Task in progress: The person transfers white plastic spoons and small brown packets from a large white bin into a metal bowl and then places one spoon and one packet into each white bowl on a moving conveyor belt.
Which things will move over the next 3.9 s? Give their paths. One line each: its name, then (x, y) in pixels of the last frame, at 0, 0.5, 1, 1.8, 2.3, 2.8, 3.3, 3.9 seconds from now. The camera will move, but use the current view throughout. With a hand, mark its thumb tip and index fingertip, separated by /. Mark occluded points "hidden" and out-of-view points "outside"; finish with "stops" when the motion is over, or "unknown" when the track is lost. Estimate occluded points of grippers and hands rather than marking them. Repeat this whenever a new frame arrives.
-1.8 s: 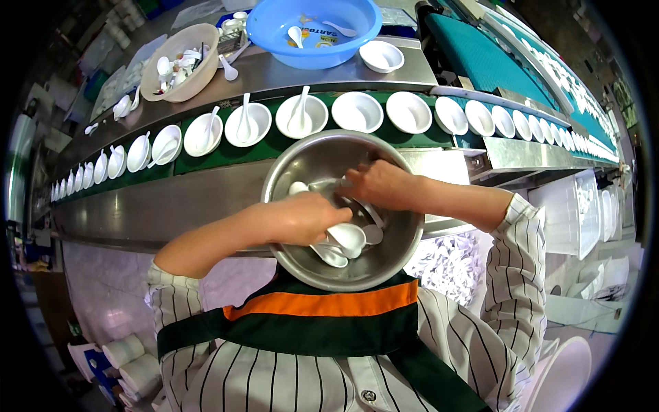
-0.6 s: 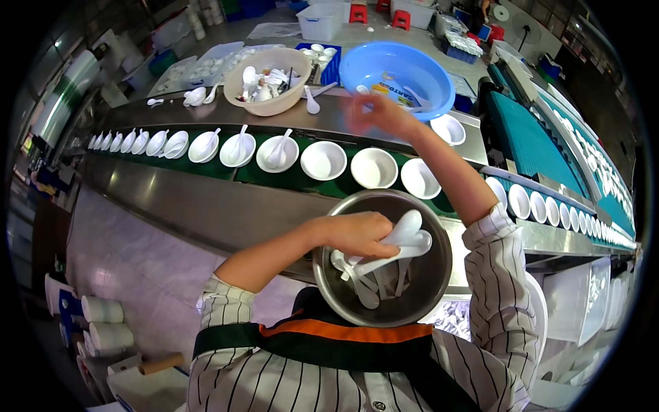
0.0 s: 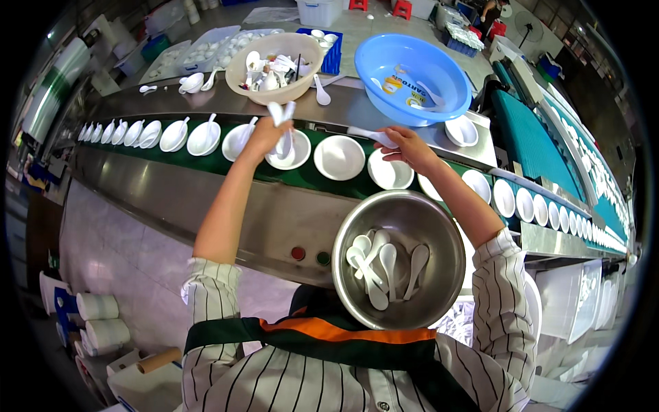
white spoon: (376, 136) (361, 148) (346, 140) hidden hidden hidden hidden hidden
white spoon: (417, 268) (417, 268) (417, 268) (417, 268) (417, 271) (453, 208) (452, 158) hidden
white spoon: hidden hidden hidden (374, 274) (374, 274) (412, 271) (445, 220) (468, 175)
left hand: (294, 126)/(290, 134) (302, 132)/(292, 143) (312, 145)/(311, 145) (300, 127)/(299, 127) (340, 185)/(349, 168) (404, 267)/(406, 262) (380, 160)/(371, 162) (474, 175)/(470, 177)
right hand: (385, 132)/(374, 136) (392, 205)/(379, 186) (410, 261)/(399, 255) (419, 149)/(417, 147) (420, 240)/(406, 230) (462, 218)/(463, 216) (449, 169)/(452, 169) (502, 205)/(504, 196)

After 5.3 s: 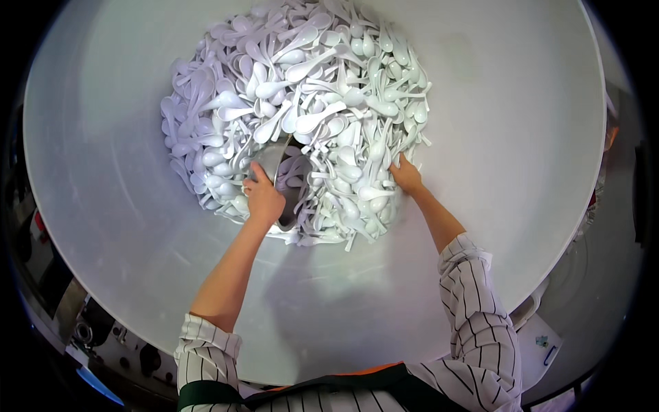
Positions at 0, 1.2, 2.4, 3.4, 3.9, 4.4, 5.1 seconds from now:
metal bowl: (280, 183) (340, 170) (237, 319) (237, 311) stops
white spoon: hidden hidden hidden hidden hidden (208, 392) (180, 358)
left hand: (274, 192)/(249, 161) (299, 208)/(305, 190) (242, 385)/(240, 375) (213, 400)/(214, 402) (210, 382)/(212, 384) (217, 405)/(215, 404) (199, 364)/(198, 362)
right hand: (386, 159)/(398, 151) (343, 278)/(368, 250) (172, 366)/(171, 367) (191, 371)/(189, 374) (201, 398)/(198, 398) (200, 394)/(198, 391) (170, 362)/(165, 361)

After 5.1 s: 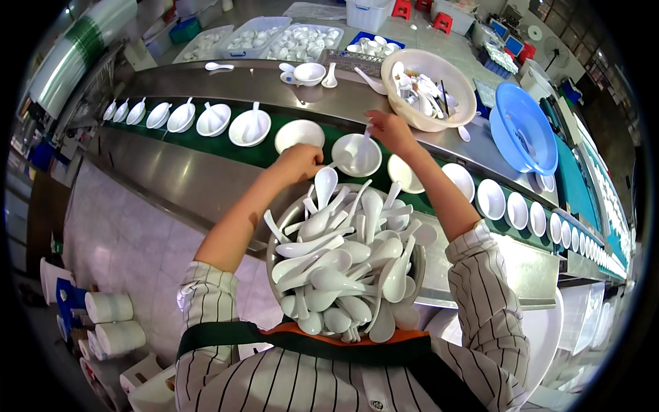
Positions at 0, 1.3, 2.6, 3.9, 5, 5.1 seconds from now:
metal bowl: (346, 263) (346, 263) (346, 263) (346, 263) (371, 272) (360, 270)
white spoon: hidden hidden hidden (339, 175) (244, 148) (247, 172)
white spoon: hidden hidden hidden hidden (416, 212) (398, 208)
left hand: (321, 170)/(317, 165) (283, 124)/(285, 121) (381, 120)/(374, 133) (338, 177)/(330, 176) (239, 170)/(242, 166) (239, 187)/(243, 183)
right hand: (369, 128)/(369, 115) (415, 145)/(415, 125) (475, 190)/(471, 183) (356, 151)/(346, 135) (410, 226)/(408, 203) (402, 223)/(399, 202)

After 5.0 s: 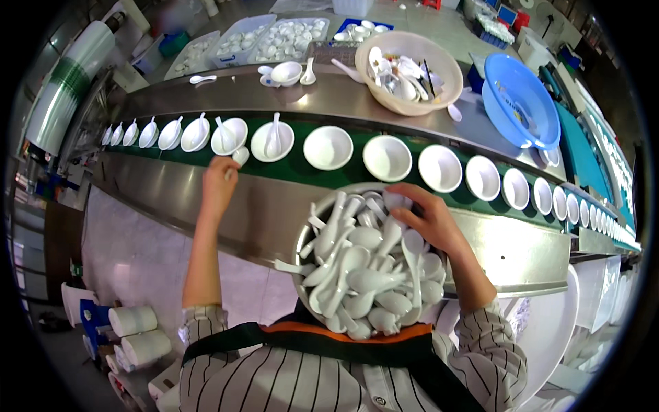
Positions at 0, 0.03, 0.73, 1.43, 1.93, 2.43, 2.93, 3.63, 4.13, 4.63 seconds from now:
metal bowl: (369, 261) (358, 260) (298, 249) stops
white spoon: (239, 158) (243, 179) hidden hidden hidden hidden hidden hidden hidden hidden
white spoon: (396, 201) (379, 198) (329, 125) (245, 132) hidden hidden hidden hidden hidden hidden
white spoon: hidden hidden (313, 179) (335, 179) (296, 131) hidden hidden hidden hidden hidden
white spoon: hidden hidden hidden hidden hidden hidden (311, 208) (325, 142) stops
white spoon: hidden hidden hidden hidden hidden hidden hidden (287, 164) (233, 168) (301, 135)
white spoon: hidden hidden hidden hidden hidden hidden hidden hidden (311, 179) (389, 139)
left hand: (236, 178)/(239, 174) (238, 193)/(241, 189) (252, 188)/(247, 187) (265, 181)/(258, 179) (248, 110)/(240, 110) (269, 146)/(261, 142) (271, 219)/(269, 210) (297, 160)/(292, 154) (244, 159)/(246, 158) (298, 133)/(295, 128)
right hand: (393, 215)/(389, 193) (385, 212)/(381, 192) (327, 92)/(324, 89) (346, 179)/(345, 161) (316, 163)/(314, 154) (333, 148)/(339, 139) (321, 218)/(322, 195) (314, 232)/(304, 187) (311, 199)/(312, 163) (378, 148)/(394, 134)

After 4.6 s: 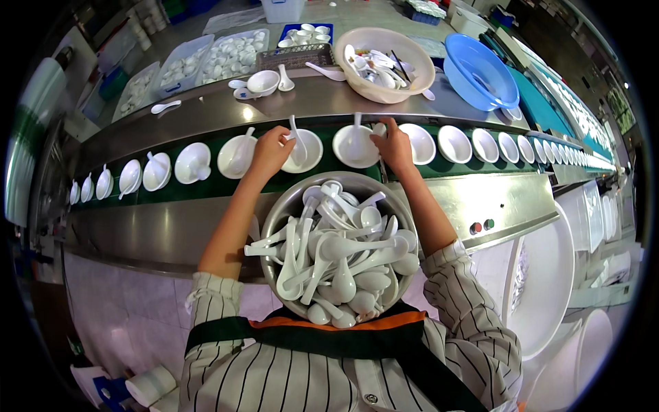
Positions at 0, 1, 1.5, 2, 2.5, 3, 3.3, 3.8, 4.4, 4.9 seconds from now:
white spoon: (379, 130) (356, 132) (325, 142) (325, 142) hidden hidden hidden hidden hidden hidden
white spoon: hidden (328, 194) (267, 143) (225, 148) (225, 148) hidden hidden hidden hidden hidden
white spoon: hidden hidden (265, 176) (208, 176) (279, 146) (244, 151) (244, 151) (244, 151) hidden hidden
white spoon: hidden hidden (368, 212) (370, 147) (349, 137) (349, 137) (349, 137) (349, 137) hidden hidden
pair of white spoons: hidden hidden hidden hidden hidden (355, 176) (347, 142) (375, 127) hidden hidden
white spoon: hidden hidden hidden hidden hidden (314, 207) (314, 201) (330, 145) (402, 137) (411, 144)
left hand: (294, 141)/(288, 137) (326, 192)/(325, 184) (264, 128)/(258, 120) (236, 182)/(234, 182) (280, 128)/(274, 132) (323, 193)/(323, 183) (323, 182)/(321, 175) (315, 148)/(317, 146) (390, 143)/(389, 143) (399, 145)/(389, 144)
right hand: (371, 140)/(381, 124) (369, 147)/(370, 142) (374, 205)/(362, 192) (385, 130)/(385, 116) (340, 184)/(342, 167) (352, 166)/(358, 154) (344, 129)/(343, 115) (371, 108)/(375, 95) (410, 127)/(410, 115) (483, 208)/(476, 195)

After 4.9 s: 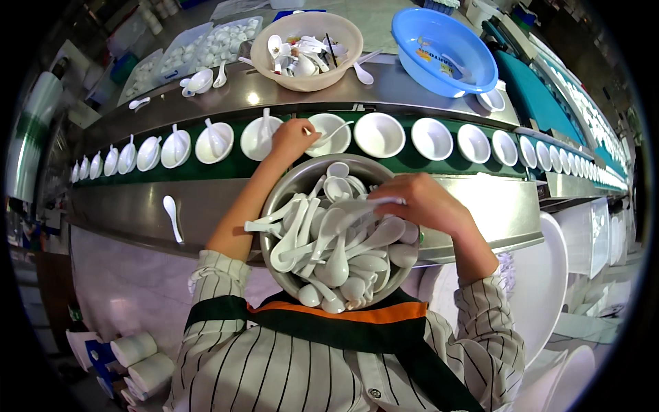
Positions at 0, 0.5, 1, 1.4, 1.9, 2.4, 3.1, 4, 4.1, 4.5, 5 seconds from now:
white spoon: (329, 134) (281, 136) (281, 136) hidden hidden hidden hidden hidden hidden hidden hidden
white spoon: (366, 209) (349, 122) (338, 124) hidden hidden hidden hidden hidden hidden hidden hidden
bunch of white spoons: hidden (327, 227) (309, 204) (364, 132) (381, 116) hidden hidden hidden hidden hidden hidden
white spoon: hidden hidden hidden hidden hidden hidden (433, 119) (353, 133) (353, 133) (353, 133) hidden
pair of white spoons: hidden hidden hidden hidden hidden hidden (373, 184) (297, 125) (295, 124) (251, 122) (357, 114)
bunch of white spoons: hidden hidden hidden hidden hidden hidden hidden hidden hidden (396, 209) (430, 163)
left hand: (319, 136)/(311, 135) (322, 214)/(315, 202) (326, 170)/(325, 164) (354, 99)/(353, 83) (320, 114)/(320, 102) (337, 189)/(342, 165) (379, 185)/(382, 174) (286, 134)/(280, 134) (286, 136)/(280, 135) (251, 127)/(243, 130) (359, 112)/(354, 112)
right hand: (383, 216)/(376, 197) (360, 114)/(354, 95) (348, 171)/(335, 143) (355, 112)/(351, 126) (375, 114)/(385, 122) (393, 140)/(401, 119) (437, 127)/(436, 123) (422, 199)/(408, 167) (418, 242)/(400, 209) (413, 222)/(409, 207) (439, 140)/(432, 137)

